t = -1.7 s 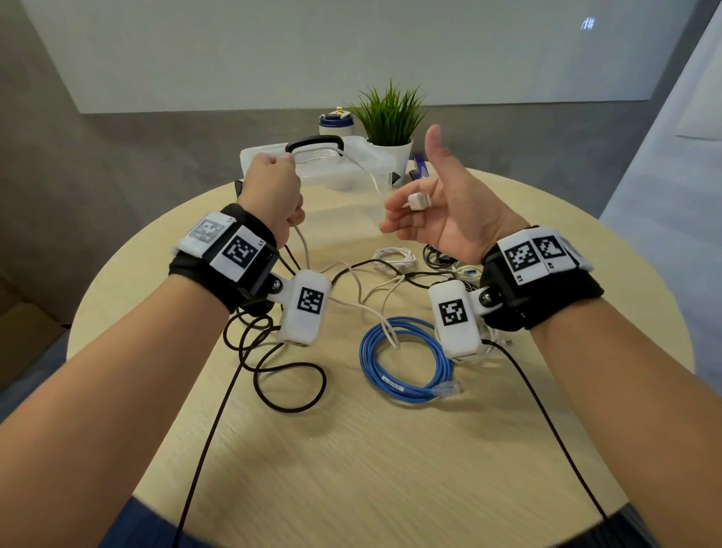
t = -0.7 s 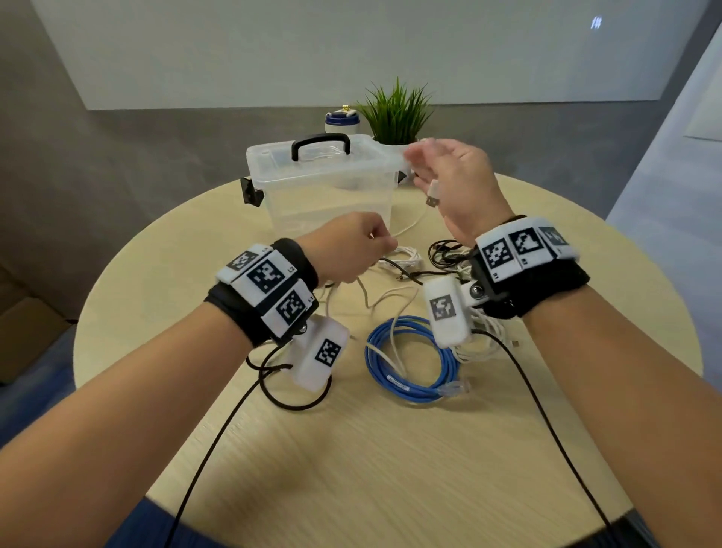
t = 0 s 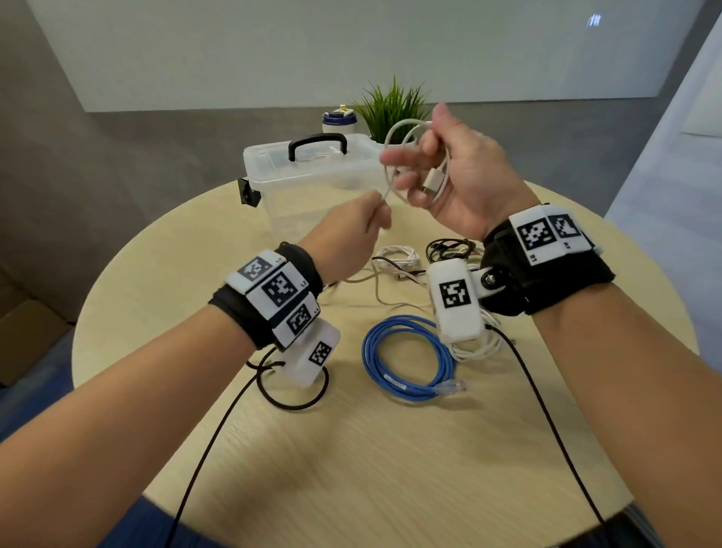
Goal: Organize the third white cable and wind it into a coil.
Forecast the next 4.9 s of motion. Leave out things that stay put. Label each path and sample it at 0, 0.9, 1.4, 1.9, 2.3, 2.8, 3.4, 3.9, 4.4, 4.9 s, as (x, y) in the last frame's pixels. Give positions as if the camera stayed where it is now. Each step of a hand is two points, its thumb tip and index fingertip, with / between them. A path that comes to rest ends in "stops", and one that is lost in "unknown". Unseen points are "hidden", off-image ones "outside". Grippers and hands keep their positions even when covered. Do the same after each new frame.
white USB cable: (415, 162) (379, 186) (426, 174) (379, 200) (412, 172) (393, 173) (395, 219) (386, 224) (388, 201) (376, 202)
left hand: (377, 206)/(385, 222) (356, 185)/(365, 199) (380, 264)/(380, 278) (365, 174)/(364, 177) (389, 224)/(391, 229) (384, 234)/(392, 241) (399, 185)/(399, 182) (384, 179)/(370, 204) (359, 196)/(375, 190) (348, 189)/(347, 203)
right hand: (437, 108)/(428, 148) (382, 187)/(416, 220) (437, 123)/(416, 143) (385, 176)/(401, 225) (429, 121)/(420, 155) (384, 173)/(387, 192) (397, 165)/(395, 197) (389, 189)/(373, 193) (396, 189)/(387, 192) (389, 186)/(376, 188)

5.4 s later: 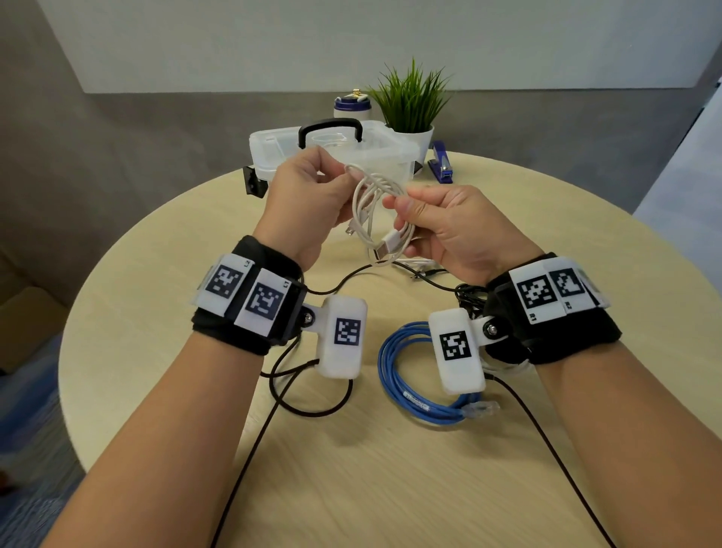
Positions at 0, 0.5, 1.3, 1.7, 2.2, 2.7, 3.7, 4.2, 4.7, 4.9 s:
white USB cable: (380, 215) (418, 180) (401, 204) (405, 194) (403, 200) (410, 194) (420, 202) (404, 213) (393, 214) (393, 212)
left hand: (358, 171)/(346, 177) (389, 221)/(382, 213) (371, 194)/(354, 194) (394, 201)/(390, 194) (389, 171)/(412, 196) (406, 232)/(407, 214) (398, 259)/(390, 252) (385, 167)/(407, 193) (380, 170)/(381, 193) (378, 166)/(375, 195)
right hand: (393, 200)/(380, 203) (433, 163)/(420, 167) (414, 186)/(398, 196) (419, 178)/(408, 184) (412, 181)/(402, 184) (424, 171)/(416, 170) (433, 181)/(413, 157) (416, 188)/(392, 175) (412, 195)/(386, 177) (409, 205)/(389, 199)

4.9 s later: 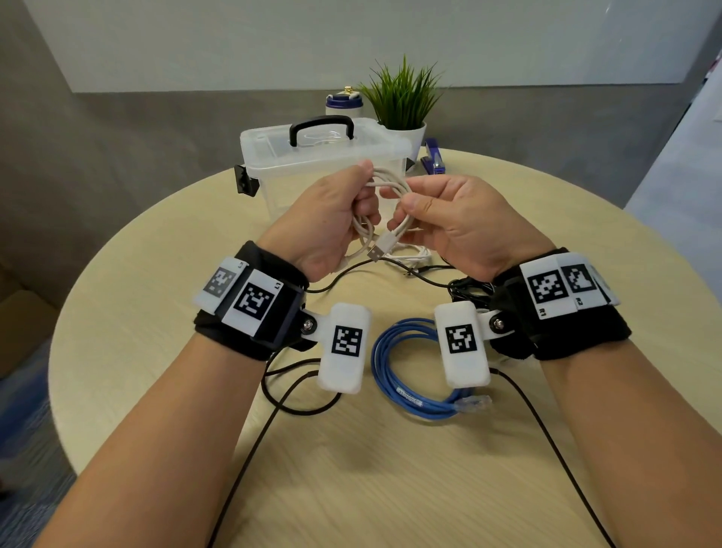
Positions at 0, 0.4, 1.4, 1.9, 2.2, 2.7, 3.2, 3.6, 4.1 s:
white USB cable: (384, 209) (386, 208) (387, 204) (389, 198) (389, 194) (396, 196) (391, 200) (399, 181) (432, 177)
left hand: (368, 163)/(365, 192) (365, 157)/(373, 195) (369, 155)/(370, 195) (361, 152)/(368, 191) (365, 151)/(372, 183) (374, 152)/(388, 179) (363, 149)/(376, 184) (400, 193)/(371, 191) (392, 214)/(383, 229)
right hand: (400, 202)/(379, 196) (387, 218)/(388, 195) (424, 177)/(428, 166) (420, 188)/(421, 180) (415, 190)/(408, 181) (399, 207)/(397, 184) (388, 216)/(387, 217) (412, 183)/(404, 199) (441, 167)/(435, 178)

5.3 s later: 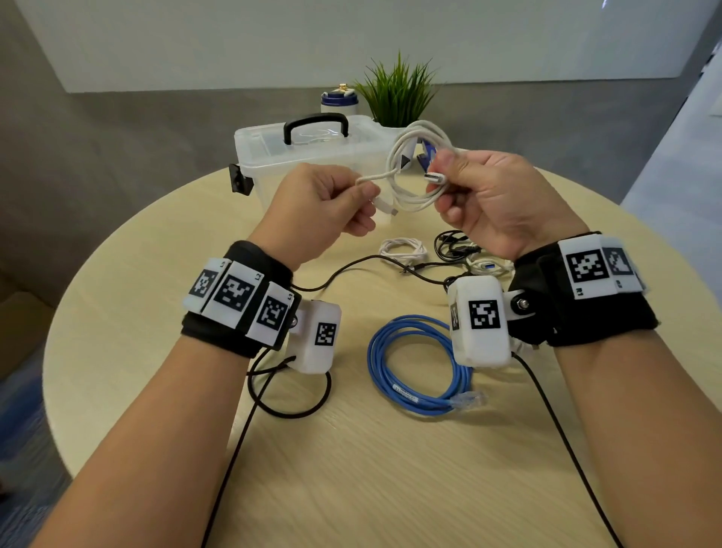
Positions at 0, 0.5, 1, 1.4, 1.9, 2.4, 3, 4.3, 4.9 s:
white USB cable: (416, 167) (411, 169) (403, 168) (405, 181) (400, 170) (401, 178) (394, 172) (390, 186) (384, 192)
left hand: (367, 188)/(377, 198) (393, 209)/(413, 184) (402, 204)/(389, 182) (409, 258)/(402, 242) (392, 234)/(381, 230) (393, 200)/(401, 198) (381, 193)/(387, 195) (388, 204)/(393, 204) (384, 217)/(385, 217)
right hand: (433, 156)/(427, 176) (422, 162)/(415, 179) (417, 159)/(410, 171) (418, 161)/(411, 172) (417, 157)/(410, 173) (412, 172)/(405, 186) (411, 171)/(400, 178) (403, 202)/(394, 178) (404, 201)/(391, 179)

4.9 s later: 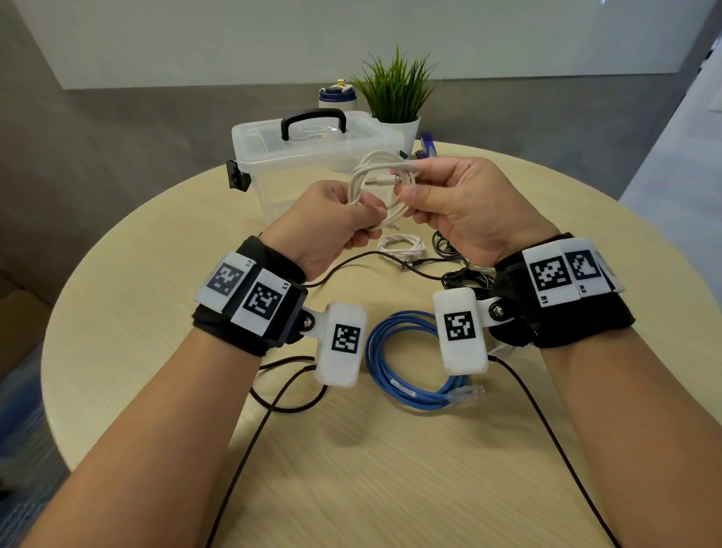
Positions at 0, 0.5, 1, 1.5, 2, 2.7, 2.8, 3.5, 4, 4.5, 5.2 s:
white USB cable: (381, 188) (391, 183) (393, 218) (381, 204) (398, 209) (395, 225) (395, 224) (390, 228) (403, 212) (412, 215) (394, 224)
left hand: (381, 213)/(382, 212) (400, 221)/(403, 218) (378, 172)/(400, 203) (366, 165)/(378, 179) (345, 166)/(357, 172) (393, 197)/(363, 199) (394, 196)/(375, 202) (376, 194)/(379, 197) (326, 159)/(311, 153) (402, 211)/(395, 210) (389, 201)/(388, 198)
right hand: (401, 196)/(388, 174) (415, 174)/(402, 169) (401, 203)/(382, 188) (392, 192)/(384, 194) (405, 193)/(398, 196) (396, 199)/(390, 202) (395, 199)/(387, 203) (390, 207)/(381, 204) (407, 193)/(401, 199) (412, 190)/(411, 190) (390, 201)/(385, 201)

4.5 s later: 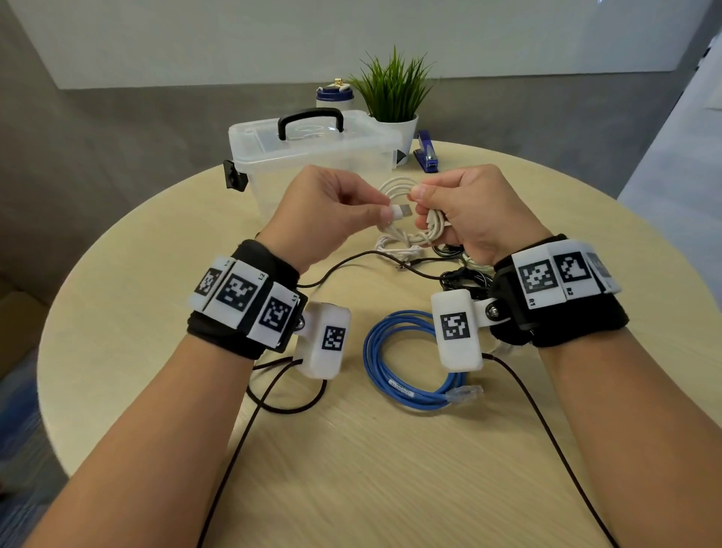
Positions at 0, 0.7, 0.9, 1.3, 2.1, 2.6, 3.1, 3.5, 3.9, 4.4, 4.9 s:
white USB cable: (410, 215) (391, 223) (391, 226) (387, 237) (395, 234) (386, 224) (402, 227) (397, 234) (393, 226) (387, 220) (387, 221)
left hand: (399, 211)/(392, 209) (386, 200)/(385, 197) (375, 194)/(394, 201) (362, 199)/(341, 183) (370, 171)/(359, 154) (354, 183)/(360, 186) (370, 183)/(394, 196) (380, 203)/(385, 221) (378, 197)/(385, 208) (378, 193)/(383, 190) (375, 191)/(374, 197)
right hand: (409, 190)/(408, 190) (387, 201)/(382, 201) (389, 205)/(383, 202) (383, 218)/(376, 220) (390, 218)/(387, 220) (385, 214)/(379, 216) (398, 213)/(399, 215) (399, 205)/(391, 214) (396, 203)/(396, 204) (393, 191)/(395, 199) (386, 202)/(394, 191)

